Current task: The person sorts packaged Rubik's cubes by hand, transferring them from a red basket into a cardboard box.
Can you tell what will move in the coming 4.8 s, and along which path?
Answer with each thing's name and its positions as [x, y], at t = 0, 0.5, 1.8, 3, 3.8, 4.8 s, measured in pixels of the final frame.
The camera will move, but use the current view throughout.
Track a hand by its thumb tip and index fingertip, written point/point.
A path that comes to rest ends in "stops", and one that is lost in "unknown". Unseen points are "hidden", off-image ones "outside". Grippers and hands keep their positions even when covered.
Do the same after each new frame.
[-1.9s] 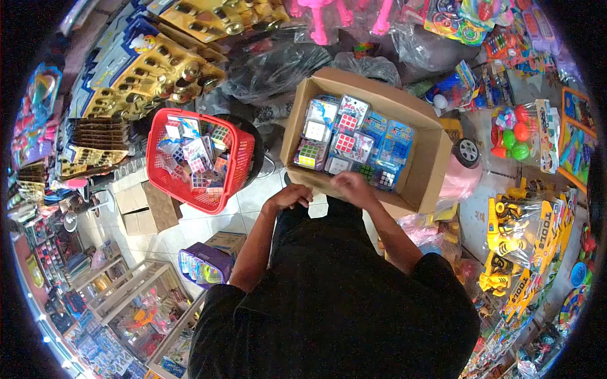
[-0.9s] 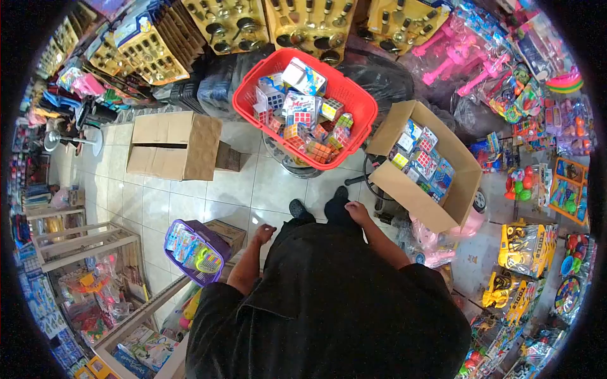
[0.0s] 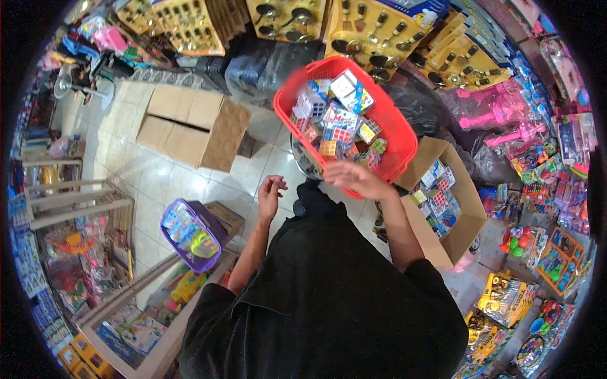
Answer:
Magic cube pack with red face: [339, 126] [343, 126] [309, 82] hidden hidden hidden
blue-and-white cube pack with white face: [351, 92] [351, 92] [355, 93] [332, 104] [302, 74] [393, 244]
Magic cube pack with orange face: hidden hidden [338, 115] hidden [344, 118] [391, 282]
left hand: [277, 179]/[281, 180] [337, 126]/[337, 123] [303, 88]/[305, 76] [315, 98]/[325, 91] [283, 69]/[294, 67] [385, 236]/[390, 227]
right hand: [337, 183]/[328, 170] [344, 139]/[362, 127] [353, 108]/[357, 111] [373, 91]/[364, 91] [336, 124]/[353, 115] [391, 291]/[404, 286]

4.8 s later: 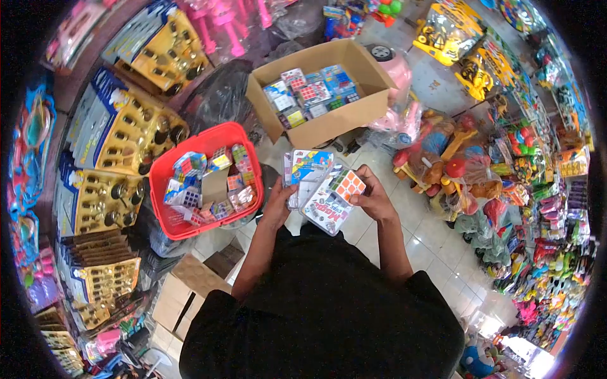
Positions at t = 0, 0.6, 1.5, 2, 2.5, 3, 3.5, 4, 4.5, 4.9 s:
blue-and-white cube pack with white face: [309, 176] [324, 112] [290, 68] [295, 61] [303, 60] [339, 59] [345, 55] [333, 62] [321, 67] [327, 67]
Magic cube pack with orange face: [335, 199] [353, 124] [345, 81] [337, 97] [335, 103] [336, 100] stops
left hand: [295, 186]/[294, 173] [307, 124]/[307, 116] [279, 84]/[275, 84] [287, 78]/[282, 80] [293, 76]/[287, 78] [329, 76]/[316, 83] [297, 90]/[294, 90] [290, 98]/[287, 99] [290, 97]/[285, 97] [288, 91]/[285, 92]
right hand: [349, 200]/[354, 179] [366, 136]/[371, 120] [347, 86]/[347, 84] [341, 100]/[342, 94] [343, 100]/[346, 92] [349, 69]/[345, 67] [343, 66]/[351, 65] [326, 73]/[330, 73] [316, 76]/[336, 74] [320, 76]/[334, 76]

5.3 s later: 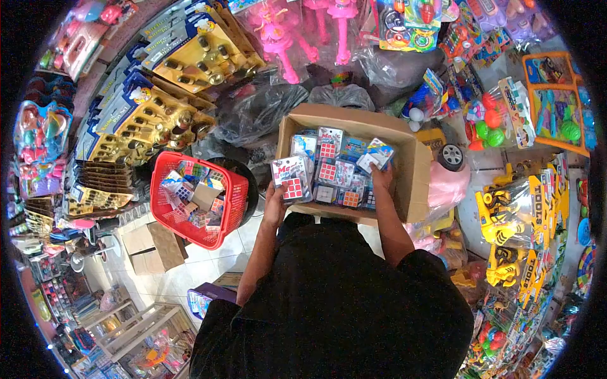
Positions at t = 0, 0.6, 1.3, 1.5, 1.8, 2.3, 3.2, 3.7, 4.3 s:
Magic cube pack with red face: [290, 179] [289, 182] [293, 184] [293, 185] [293, 185] [305, 182] [353, 169] [354, 173] [375, 169]
blue-and-white cube pack with white face: [376, 155] [356, 151] [356, 151] [357, 152] [355, 152] stops
left hand: [283, 184]/[285, 176] [283, 188]/[284, 180] [287, 190]/[288, 182] [287, 190]/[288, 182] [287, 191]/[288, 183] [298, 187]/[299, 179] [327, 180]/[330, 164] [329, 185]/[328, 167] [291, 242]/[285, 240]
right hand: [370, 163]/[387, 159] [360, 158]/[369, 150] [354, 171]/[362, 149] [352, 173]/[363, 151] [349, 174]/[361, 149] [358, 166]/[370, 151] [356, 178]/[376, 150] [361, 179]/[380, 161] [306, 245]/[310, 244]

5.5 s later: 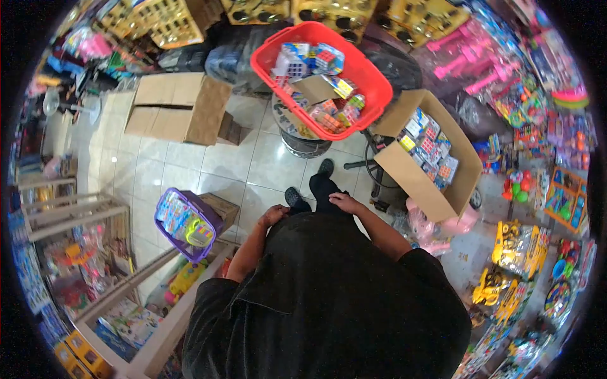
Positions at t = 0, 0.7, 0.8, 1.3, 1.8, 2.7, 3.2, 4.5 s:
white-backed cube pack with green face: [284, 66] [284, 66] [284, 66] [286, 67] [288, 40] [268, 23] [279, 24] hidden
blue-and-white cube pack with blue face: [297, 59] [297, 59] [297, 59] [297, 59] [301, 54] [309, 42] [294, 30] [264, 21]
left hand: [288, 209]/[288, 211] [267, 170]/[268, 172] [261, 141]/[263, 142] [262, 60]/[269, 61] [273, 43]/[278, 37] [264, 33]/[267, 26] [272, 34]/[284, 35] [244, 25]/[261, 29]
right hand: [329, 200]/[329, 197] [281, 117]/[276, 119] [285, 83]/[282, 83] [284, 72]/[291, 76] [304, 45]/[300, 48] [309, 53]/[317, 51] [295, 37]/[300, 36] [293, 61]/[318, 54]

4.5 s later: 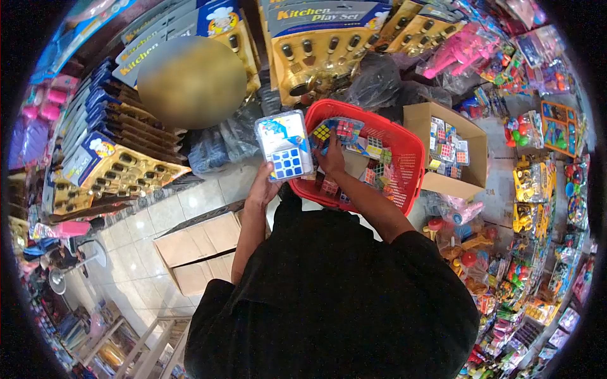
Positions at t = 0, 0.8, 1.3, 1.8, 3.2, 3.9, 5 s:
blue-and-white cube pack with blue face: [285, 146] [303, 154] [417, 203] [450, 219] [462, 153] [472, 153] [464, 156]
cube pack on blue Magic card: [337, 133] [379, 158] [453, 219] [465, 246] [488, 162] [484, 162] [472, 173]
left hand: [267, 164]/[281, 152] [287, 177]/[301, 159] [414, 222]/[413, 204] [451, 229]/[448, 219] [464, 162]/[459, 154] [477, 158]/[469, 154] [467, 161]/[462, 157]
right hand: [315, 151]/[335, 130] [383, 168]/[399, 153] [464, 243]/[453, 228] [467, 269]/[458, 261] [489, 167]/[489, 162] [481, 168]/[487, 163] [474, 175]/[472, 165]

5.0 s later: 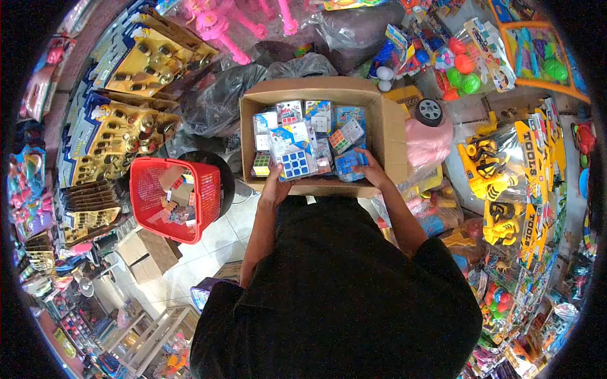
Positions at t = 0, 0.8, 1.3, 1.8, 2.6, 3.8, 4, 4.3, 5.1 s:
white-backed cube pack with green face: hidden hidden hidden hidden [312, 140] [301, 148] [306, 148] [327, 144] [352, 167]
blue-and-white cube pack with blue face: [293, 151] [290, 153] [289, 151] [292, 150] [336, 148] [350, 114] stops
left hand: [276, 164]/[287, 155] [275, 164]/[285, 157] [273, 163]/[284, 156] [278, 162]/[285, 152] [316, 150]/[315, 144] [296, 154]/[300, 151] [299, 154]/[303, 152] [321, 148]/[321, 149] [350, 173]/[351, 162]
right hand: [352, 169]/[354, 151] [349, 174]/[353, 155] [354, 148]/[362, 142] [361, 155]/[372, 152] [334, 173]/[337, 149] [343, 111]/[355, 112] [344, 114]/[353, 113] [346, 147]/[348, 138] [350, 175]/[358, 163]

